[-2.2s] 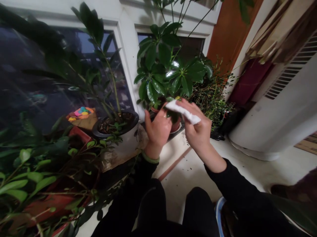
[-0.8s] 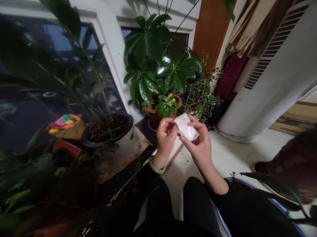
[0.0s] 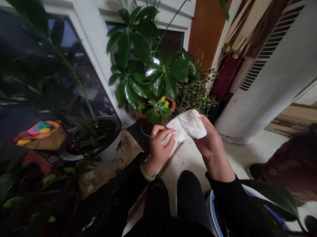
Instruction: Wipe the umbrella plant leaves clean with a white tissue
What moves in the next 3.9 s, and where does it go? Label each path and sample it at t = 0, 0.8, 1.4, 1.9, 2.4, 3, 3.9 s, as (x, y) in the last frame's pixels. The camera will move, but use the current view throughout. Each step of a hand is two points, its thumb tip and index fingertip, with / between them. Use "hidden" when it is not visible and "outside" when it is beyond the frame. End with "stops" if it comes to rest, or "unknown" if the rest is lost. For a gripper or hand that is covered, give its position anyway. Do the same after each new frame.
white tissue: (186, 126) (192, 125) (195, 107) (197, 99) (195, 101) (189, 105) (191, 112)
left hand: (172, 134)/(175, 132) (188, 123)/(185, 121) (190, 111)/(183, 103) (191, 111)/(195, 95) (167, 98)/(189, 89) (165, 99)/(185, 89) (190, 116)/(180, 101)
right hand: (196, 117)/(195, 119) (198, 115)/(194, 109) (199, 102)/(203, 103) (203, 99)/(195, 101) (196, 107)/(192, 102) (190, 111)/(183, 106) (193, 107)/(191, 105)

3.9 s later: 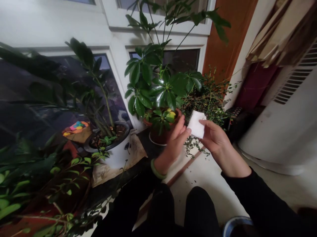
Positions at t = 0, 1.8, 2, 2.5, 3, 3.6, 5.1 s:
white tissue: (197, 124) (177, 106) (182, 108) (174, 112) (179, 106) (177, 103) (189, 109)
right hand: (198, 120)/(197, 118) (180, 108)/(170, 103) (188, 108)/(178, 104) (177, 112)/(169, 110) (184, 109)/(175, 107) (183, 105)/(175, 100) (193, 111)/(187, 106)

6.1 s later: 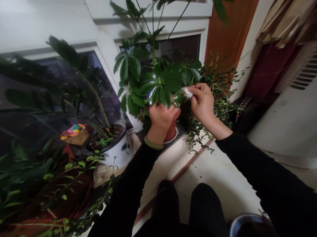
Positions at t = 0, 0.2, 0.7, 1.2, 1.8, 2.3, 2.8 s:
white tissue: (187, 92) (178, 94) (177, 96) (180, 99) (177, 96) (194, 100) (196, 96)
left hand: (155, 96)/(164, 95) (157, 96)/(166, 93) (159, 95)/(168, 93) (160, 96)/(168, 93) (160, 96)/(167, 93) (157, 99)/(164, 96) (154, 84)/(161, 83)
right hand: (190, 94)/(181, 90) (183, 92)/(174, 88) (181, 97)/(172, 92) (185, 100)/(174, 96) (181, 95)/(173, 90) (198, 101)/(191, 98) (199, 92)/(193, 90)

